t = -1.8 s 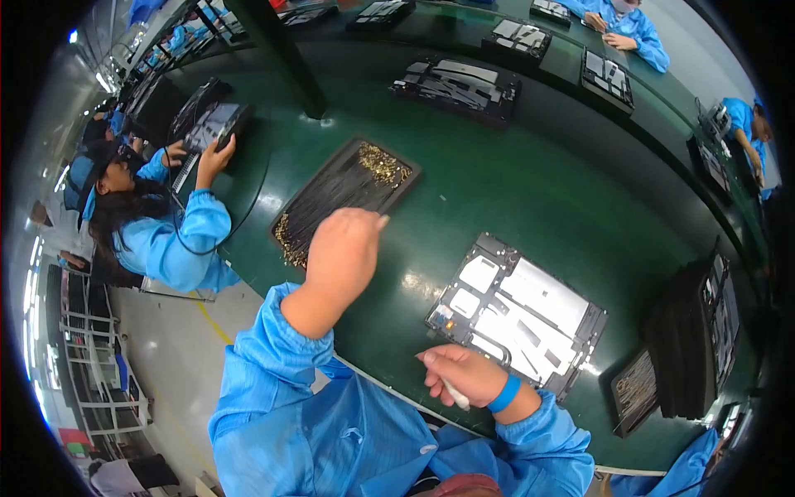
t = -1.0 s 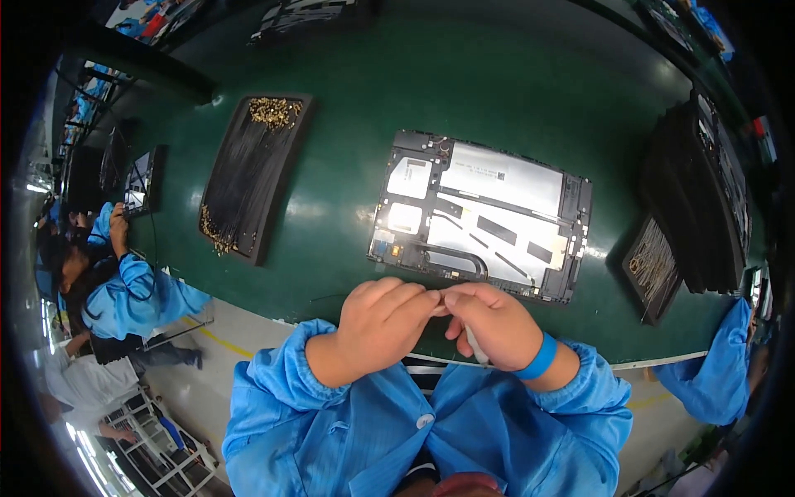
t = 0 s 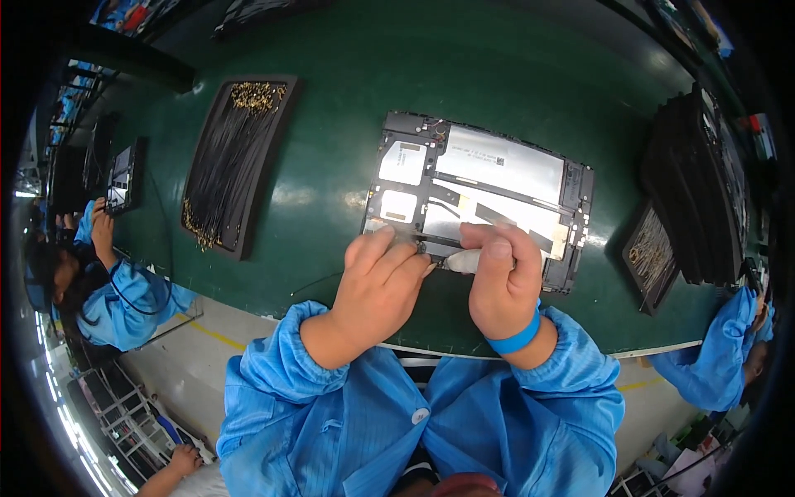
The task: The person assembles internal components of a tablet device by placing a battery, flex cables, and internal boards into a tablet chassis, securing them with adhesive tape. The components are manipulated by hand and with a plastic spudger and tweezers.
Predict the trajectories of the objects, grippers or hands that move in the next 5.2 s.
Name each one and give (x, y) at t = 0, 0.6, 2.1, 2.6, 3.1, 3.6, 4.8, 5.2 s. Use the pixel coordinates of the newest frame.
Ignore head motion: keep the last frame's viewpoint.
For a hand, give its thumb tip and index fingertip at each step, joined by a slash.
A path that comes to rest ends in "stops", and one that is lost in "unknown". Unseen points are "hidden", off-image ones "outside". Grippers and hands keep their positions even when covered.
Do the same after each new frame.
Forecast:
white tape-wrapped pressing tool: (465, 261) (451, 273) hidden hidden hidden hidden (551, 284) (549, 284)
thin black antenna cable: (343, 277) (359, 277) (413, 215) (499, 162) stops
thin white antenna cable: hidden hidden hidden hidden (638, 289) (515, 336) (387, 299) (390, 296)
right hand: (490, 246)/(483, 227) (433, 286)/(442, 265) (420, 206)/(419, 188) (647, 245)/(638, 241) (622, 310)/(617, 308) (541, 337)/(527, 331) (570, 286)/(575, 256) (566, 287)/(570, 259)

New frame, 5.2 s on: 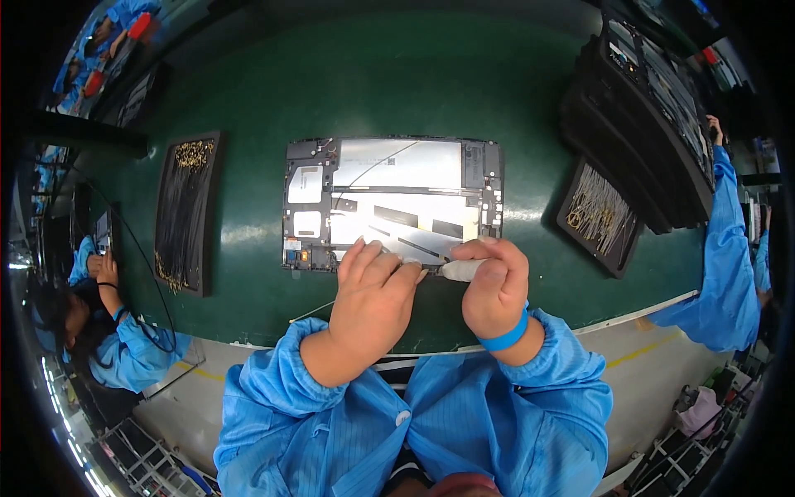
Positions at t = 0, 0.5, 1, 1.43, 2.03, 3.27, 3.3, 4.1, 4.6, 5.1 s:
open tablet chassis: (393, 205) (393, 205) (393, 205) (393, 205) (393, 205) (393, 205) (393, 205) (329, 115) (290, 6) (290, 6)
white tape-wrapped pressing tool: (462, 270) (467, 268) (465, 268) (464, 267) hidden (496, 261) (503, 265) (461, 218) hidden hidden
thin black antenna cable: (369, 169) (369, 169) (369, 169) (369, 169) (369, 169) (369, 169) (369, 169) (307, 80) hidden hidden
thin white antenna cable: (320, 308) (320, 306) (332, 281) (332, 287) (331, 295) (383, 257) (383, 257) hidden hidden hidden
left hand: (413, 278)/(414, 266) (413, 278)/(413, 267) (418, 282)/(417, 270) (417, 283)/(415, 270) (416, 283)/(416, 271) (346, 245)/(348, 235) (334, 240)/(333, 229) (259, 190)/(258, 188) (260, 171)/(266, 179) (594, 41)/(586, 56)
right hand: (480, 269)/(483, 239) (491, 261)/(491, 237) stops

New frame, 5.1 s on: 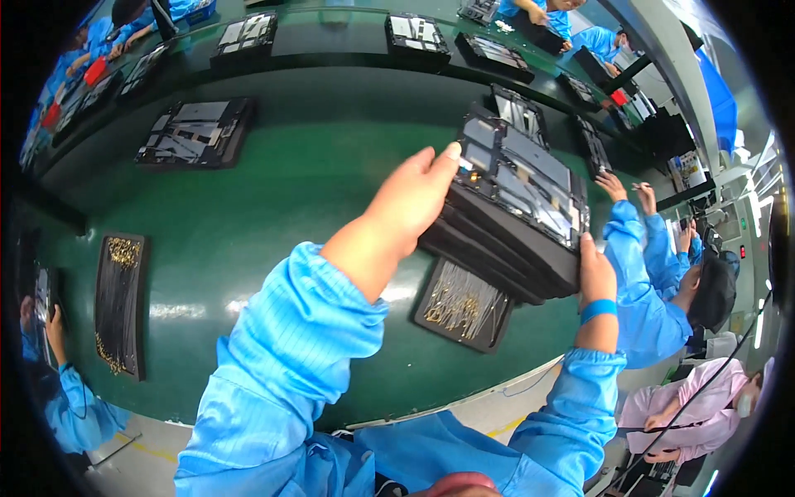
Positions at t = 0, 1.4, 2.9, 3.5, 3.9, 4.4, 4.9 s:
open tablet chassis with yellow tape: (522, 178) (263, 287) stops
white tape-wrapped pressing tool: hidden (274, 391) (287, 400) (256, 336) (250, 334) (247, 335) (240, 348)
thin black antenna cable: hidden hidden (175, 386) (182, 370) stops
left hand: (446, 151)/(447, 160) (117, 304)/(115, 305) (233, 383)/(225, 368) (238, 352)/(237, 343) stops
right hand: (587, 235)/(582, 249) (256, 395)/(258, 383) (254, 363)/(256, 369) (260, 307)/(260, 294) (258, 319)/(260, 302) (254, 318)/(254, 307) (216, 344)/(222, 338)

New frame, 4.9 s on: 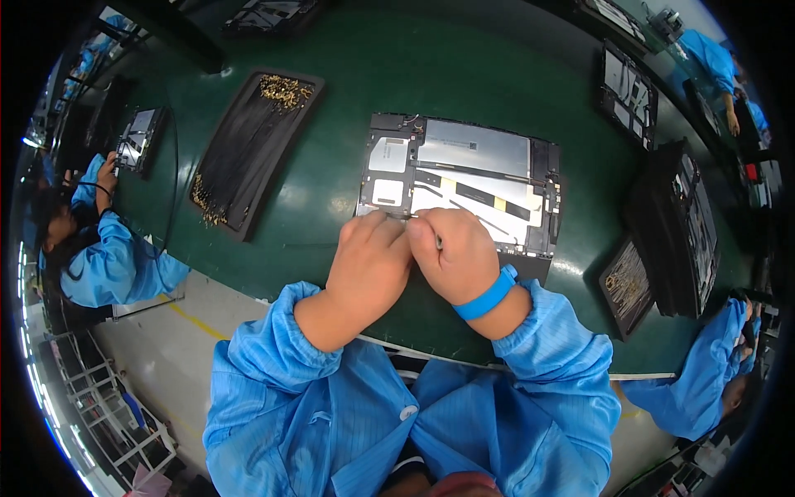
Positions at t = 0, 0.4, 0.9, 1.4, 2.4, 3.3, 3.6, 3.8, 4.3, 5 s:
white tape-wrapped pressing tool: (439, 244) (454, 228) (453, 229) (447, 231) (449, 226) hidden hidden hidden hidden hidden
thin black antenna cable: (320, 245) (321, 243) (322, 238) (324, 237) (353, 229) (418, 159) (448, 147) stops
left hand: (405, 251)/(412, 236) (412, 244)/(418, 231) (410, 248)/(418, 234) (411, 248)/(420, 235) (386, 287)/(393, 285) (375, 251)/(393, 261) (360, 238)/(388, 251) (365, 234)/(389, 252) (374, 239)/(388, 252) (433, 302)/(428, 279)
right hand: (409, 228)/(414, 224) (480, 196)/(469, 192) (478, 202)/(470, 194) (467, 203)/(464, 198) (460, 194)/(457, 185) (411, 193)/(410, 189) (631, 300)/(631, 300) (617, 294)/(618, 308) (630, 284)/(628, 290) (614, 326)/(617, 322)

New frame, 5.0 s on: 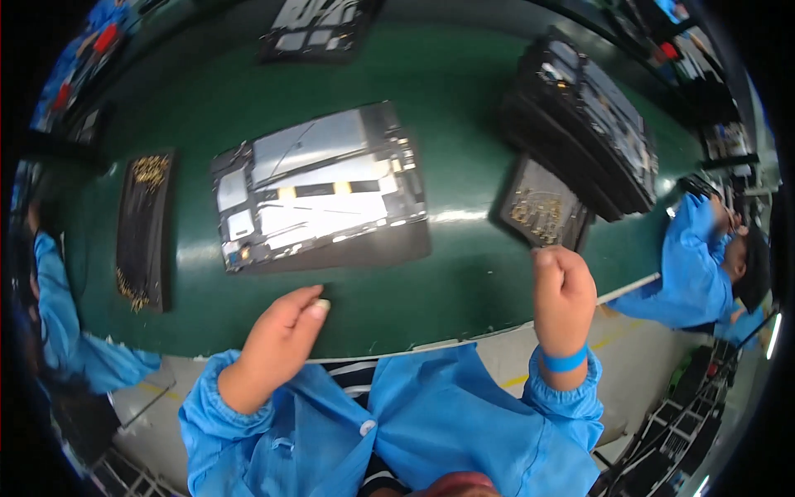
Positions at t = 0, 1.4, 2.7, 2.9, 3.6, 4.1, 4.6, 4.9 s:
white tape-wrapped pressing tool: hidden (382, 216) (381, 216) (381, 217) (378, 219) (360, 228) (454, 240) (465, 258)
thin white antenna cable: (543, 236) (363, 235) (361, 235) (362, 235) (363, 234) hidden hidden hidden
left hand: (320, 310)/(314, 289) (348, 248)/(351, 232) (349, 248)/(351, 234) (350, 249)/(352, 234) (348, 249)/(353, 234) (338, 256)/(340, 242) (235, 197)/(236, 196) (232, 216)/(235, 217)
right hand: (534, 260)/(537, 254) (399, 199)/(402, 175) (395, 199)/(401, 182) (393, 200)/(399, 182) (393, 196)/(391, 189) (335, 210)/(343, 209) (443, 184)/(444, 180) (445, 205)/(437, 225)

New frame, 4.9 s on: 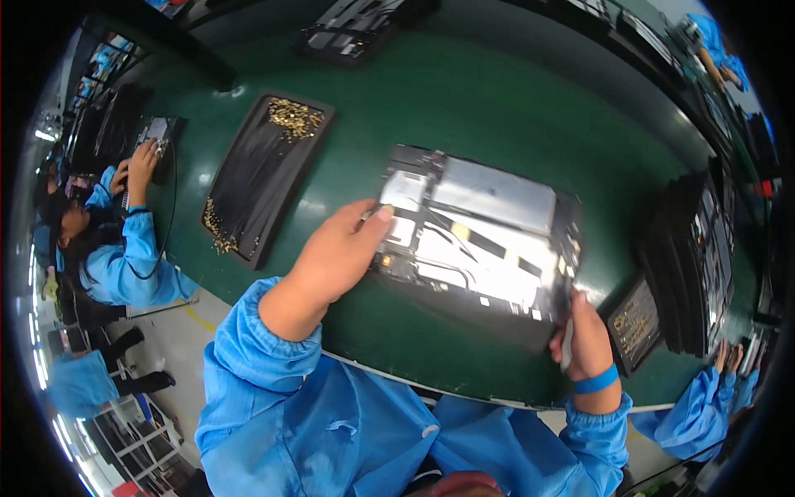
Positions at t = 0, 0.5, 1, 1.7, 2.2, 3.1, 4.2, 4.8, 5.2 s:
open tablet chassis with yellow tape: (475, 234) (492, 243) (485, 235) (485, 202) (521, 21) (521, 21) hidden hidden hidden
open tablet chassis: (354, 25) (334, 26) (344, 32) (346, 4) (304, 109) (490, 249) stops
white tape-wrapped pressing tool: (568, 344) (554, 368) (554, 370) (545, 353) (562, 278) (556, 380) (473, 365) (491, 337) (472, 302)
thin black antenna cable: hidden hidden hidden hidden hidden hidden (391, 295) (338, 285) (336, 281)
left hand: (383, 213)/(374, 207) (297, 33)/(306, 40) (335, 37)/(346, 48) (318, 12)/(338, 13) (188, 165)/(218, 142) (285, 151)/(270, 138) (344, 291)/(346, 282) (424, 307)/(432, 298) (422, 305)/(432, 295)
right hand: (577, 295)/(556, 303) (566, 325)/(555, 327) (568, 322)/(558, 327) (568, 301)/(554, 297) (582, 216)/(568, 219) (576, 337)/(578, 315) (449, 300)/(433, 290) (508, 291)/(493, 275) (499, 298)/(503, 271)

